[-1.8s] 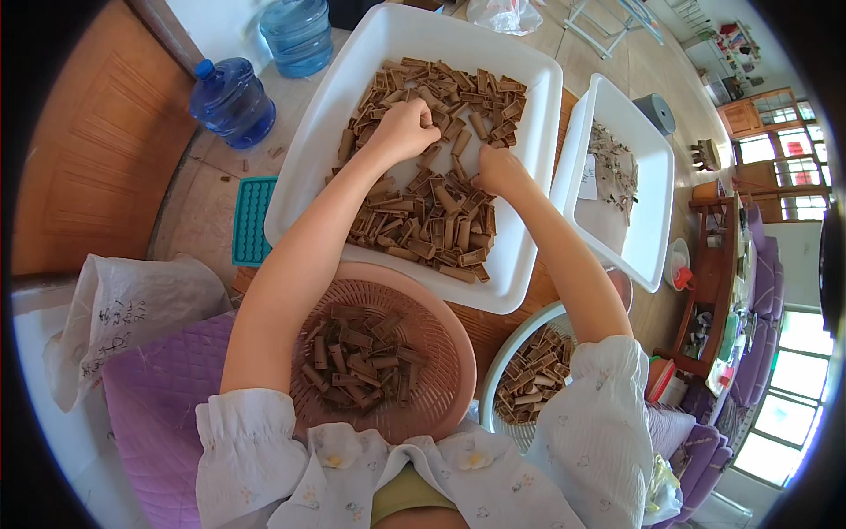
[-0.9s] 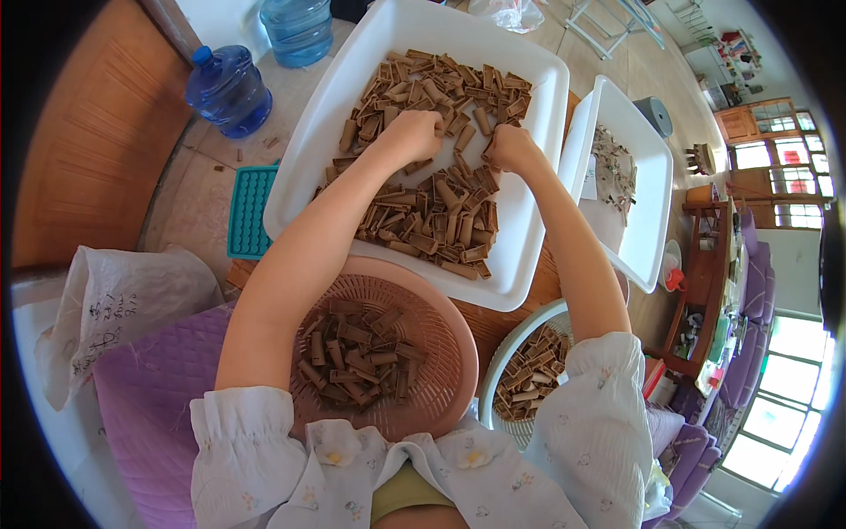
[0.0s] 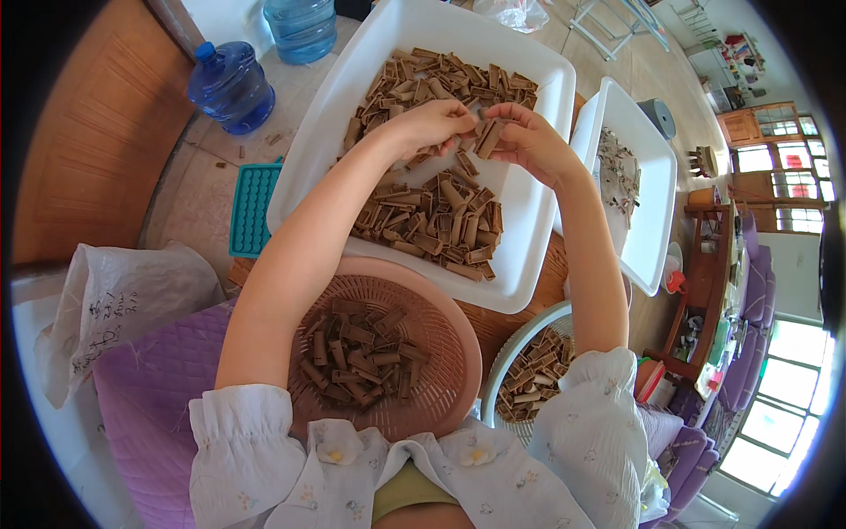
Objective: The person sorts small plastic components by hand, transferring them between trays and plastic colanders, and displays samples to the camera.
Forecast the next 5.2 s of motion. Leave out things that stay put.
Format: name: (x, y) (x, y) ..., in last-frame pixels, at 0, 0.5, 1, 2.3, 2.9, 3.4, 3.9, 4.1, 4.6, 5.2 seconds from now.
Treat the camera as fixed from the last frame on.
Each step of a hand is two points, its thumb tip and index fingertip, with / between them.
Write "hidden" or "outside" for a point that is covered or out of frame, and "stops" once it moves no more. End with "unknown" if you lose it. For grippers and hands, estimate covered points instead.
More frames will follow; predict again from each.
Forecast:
small bunch of brown plastic parts: hidden hidden hidden hidden (444, 112) (429, 126) (427, 139) (434, 131) hidden hidden
left hand: (477, 121)/(472, 130) (490, 115)/(484, 104) (471, 112)/(489, 92) (435, 175)/(443, 156) (441, 129)/(449, 117) (449, 107)/(452, 111) (453, 118)/(439, 113) (441, 145)/(432, 136) (412, 189)/(424, 173) (429, 195)/(429, 182)
right hand: (497, 133)/(486, 119) (494, 121)/(481, 103) (490, 117)/(475, 100) (474, 161)/(478, 146) (475, 129)/(467, 129) (454, 154)/(455, 140) (448, 156)/(454, 140) (446, 156)/(459, 139) (464, 142)/(474, 133) (473, 100)/(475, 111)

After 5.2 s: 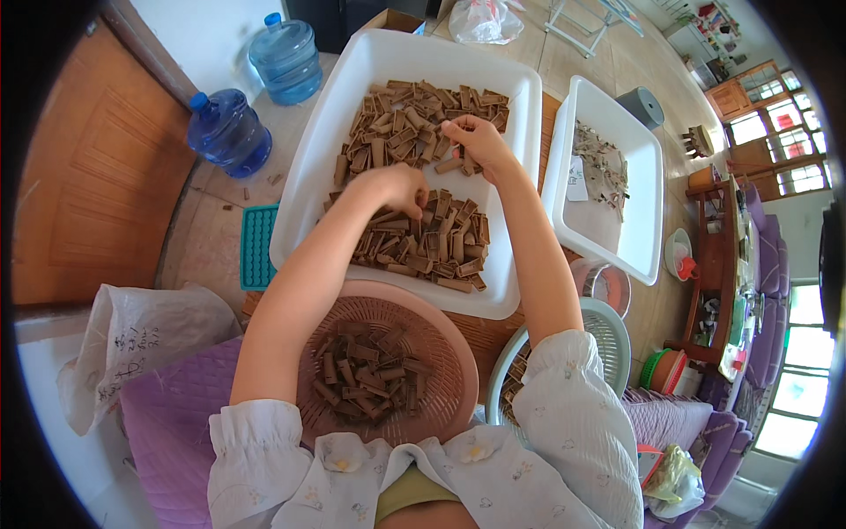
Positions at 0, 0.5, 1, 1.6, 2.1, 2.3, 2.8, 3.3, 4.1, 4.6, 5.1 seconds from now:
large white tray of brown plastic parts: (414, 175) (414, 175) (414, 175) (418, 170) (439, 101) (467, 54) (451, 86) (443, 106) (443, 104) (441, 115) (440, 108)
small bunch of brown plastic parts: (465, 159) (487, 162) (578, 316) hidden hidden hidden hidden hidden hidden hidden hidden
left hand: (417, 218)/(416, 206) (430, 193)/(430, 189) (511, 333)/(506, 321) (331, 182)/(313, 147) (303, 126)/(292, 116) (308, 100)/(292, 97) (312, 149)/(300, 155) (317, 167)/(306, 174) (317, 203)/(311, 192) (318, 227)/(313, 220) (317, 208)/(310, 196)
right hand: (442, 123)/(447, 133) (468, 131)/(469, 134) (552, 325)/(555, 305) (519, 239)/(547, 201) (538, 184)/(549, 167) (574, 161)/(589, 146) (545, 193)/(557, 183) (538, 192)/(548, 197) (537, 213)/(550, 211) (535, 240)/(544, 233) (541, 221)/(552, 207)

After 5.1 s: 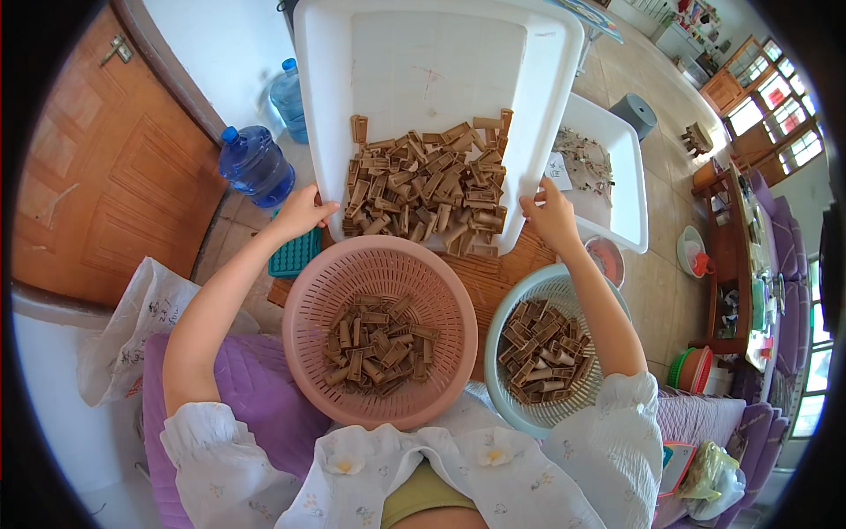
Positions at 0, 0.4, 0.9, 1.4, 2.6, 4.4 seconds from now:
large white tray of brown plastic parts: (430, 122) (431, 117) (426, 143) (418, 160) stops
pink colander of brown plastic parts: (379, 333) (379, 333) (379, 333) (374, 338) (321, 330) (281, 291)
left hand: (337, 205)/(330, 198) (339, 168)/(334, 156) (347, 153)/(342, 128) (351, 269)/(367, 259) (222, 310)/(227, 269) (195, 285)/(203, 251)
right hand: (522, 200)/(532, 190) (518, 156)/(528, 143) (518, 167)/(516, 156) (471, 276)/(465, 266) (488, 334)/(411, 232) (323, 266)/(318, 224)

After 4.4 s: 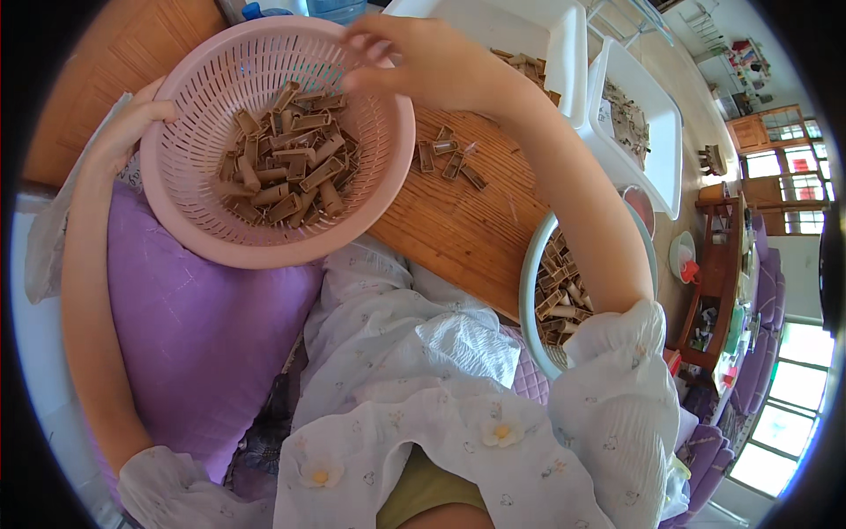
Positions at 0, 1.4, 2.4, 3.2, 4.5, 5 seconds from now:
right hand: (359, 93)/(366, 49) (448, 151)/(456, 138) (454, 157)/(483, 131) (446, 133)/(444, 125) (488, 93)/(509, 64) (513, 82)/(522, 56)

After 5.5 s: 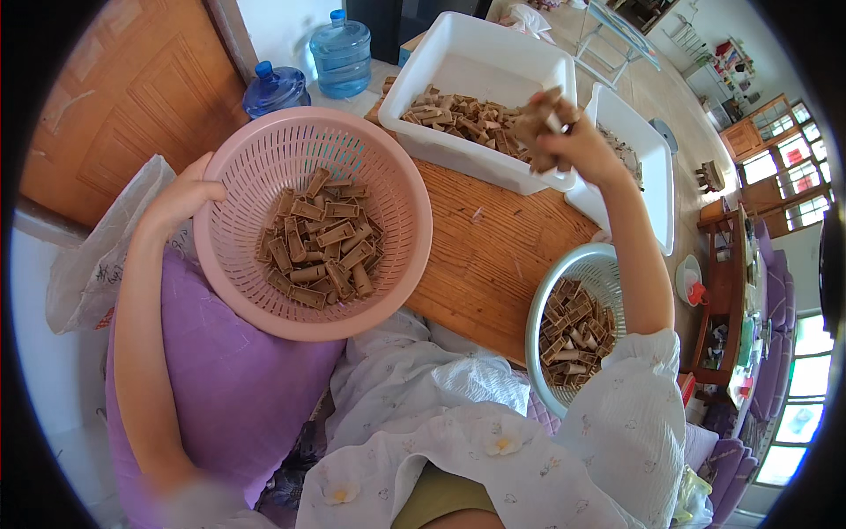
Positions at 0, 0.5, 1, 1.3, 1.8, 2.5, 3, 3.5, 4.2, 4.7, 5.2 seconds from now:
handful of brown plastic parts: (539, 130) (478, 220) (484, 225) stops
right hand: (543, 141)/(534, 105) (486, 248)/(488, 194) (469, 375)/(463, 347) (504, 274)/(514, 261) (516, 254)/(529, 244) (420, 237)/(414, 193) (455, 254)/(469, 248) (476, 268)/(493, 262) (527, 216)/(539, 209) (502, 231)/(521, 222) (513, 233)/(527, 220)

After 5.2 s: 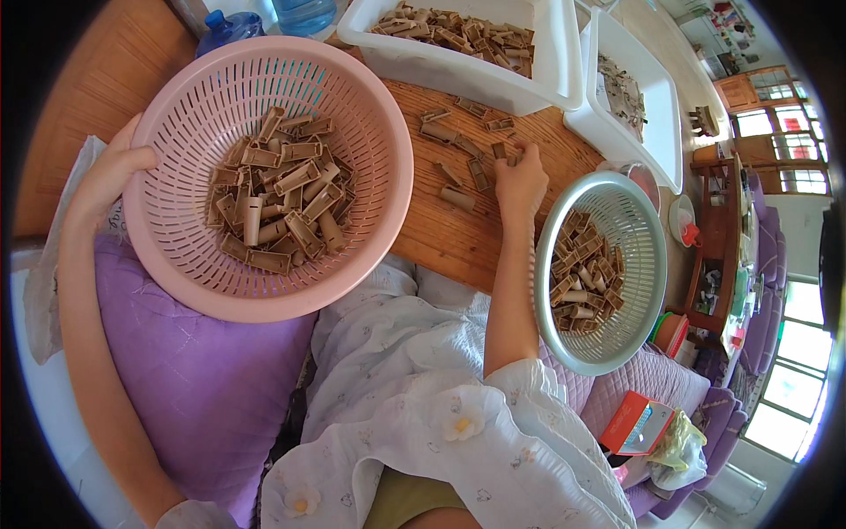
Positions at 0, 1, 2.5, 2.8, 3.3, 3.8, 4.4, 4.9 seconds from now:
right hand: (505, 162)/(520, 147) (626, 298)/(637, 255) (450, 115)/(440, 101) (502, 132)/(498, 126) (517, 146)/(527, 121) (464, 155)/(472, 136) (387, 128)/(407, 94) (456, 220)/(448, 184)

